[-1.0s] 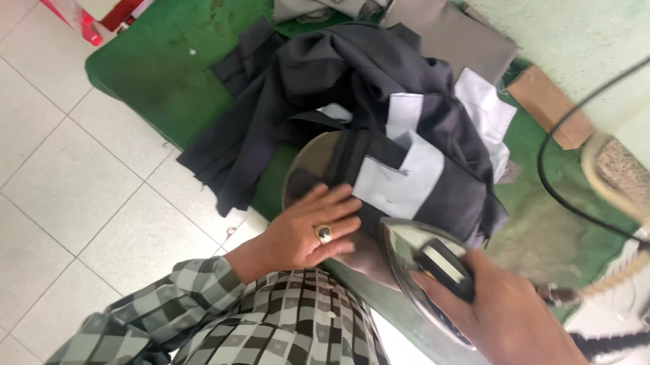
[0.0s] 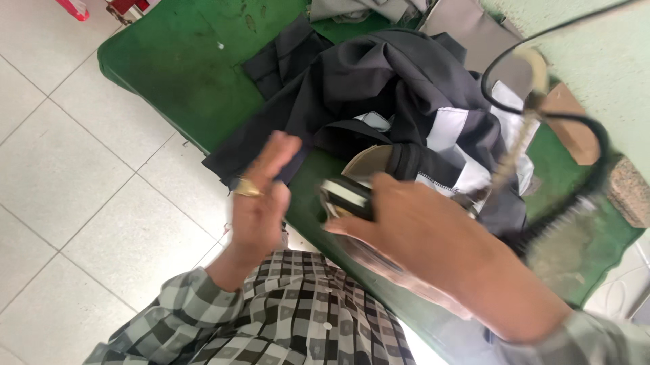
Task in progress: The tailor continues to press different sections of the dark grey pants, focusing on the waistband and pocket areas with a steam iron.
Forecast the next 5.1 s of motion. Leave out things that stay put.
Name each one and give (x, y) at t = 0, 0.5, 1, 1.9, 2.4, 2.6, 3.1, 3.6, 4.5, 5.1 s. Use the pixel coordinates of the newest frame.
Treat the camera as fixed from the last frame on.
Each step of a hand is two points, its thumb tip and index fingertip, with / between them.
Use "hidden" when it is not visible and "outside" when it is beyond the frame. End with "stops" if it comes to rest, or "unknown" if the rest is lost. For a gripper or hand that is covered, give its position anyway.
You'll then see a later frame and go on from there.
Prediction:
steam iron with black handle: (384, 231) (497, 311) (554, 355) (536, 329) (472, 263) (463, 259) (498, 312) (506, 316) (644, 230) (643, 223)
left hand: (283, 192)/(293, 150) (424, 245)/(440, 194) (424, 247)/(441, 200) (427, 246)/(437, 197) (479, 324)/(455, 284) (483, 314)/(471, 276) (378, 261)/(388, 203) (439, 249)/(450, 193) (427, 235)/(424, 185) (433, 237)/(434, 189)
right hand: (327, 225)/(386, 230) (491, 314)/(525, 310) (573, 331)/outside (554, 296)/(566, 306) (456, 249)/(501, 265) (445, 244)/(491, 259) (480, 319)/(532, 329) (524, 330)/(529, 324) outside (639, 236)/outside

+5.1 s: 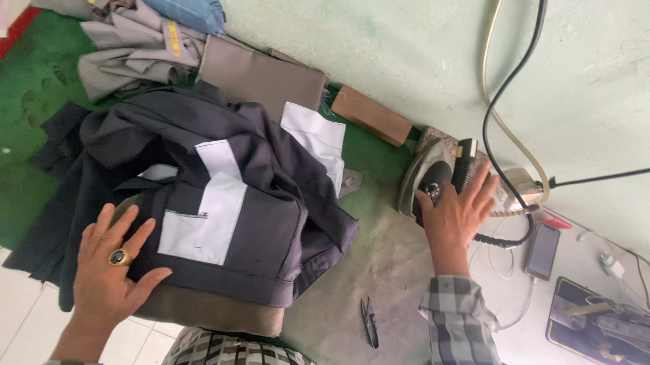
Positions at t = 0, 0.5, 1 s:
left hand: (168, 274)/(152, 229) (172, 277)/(148, 238) (163, 283)/(140, 248)
right hand: (418, 198)/(439, 188) (419, 222)/(444, 189) (390, 228)/(436, 207)

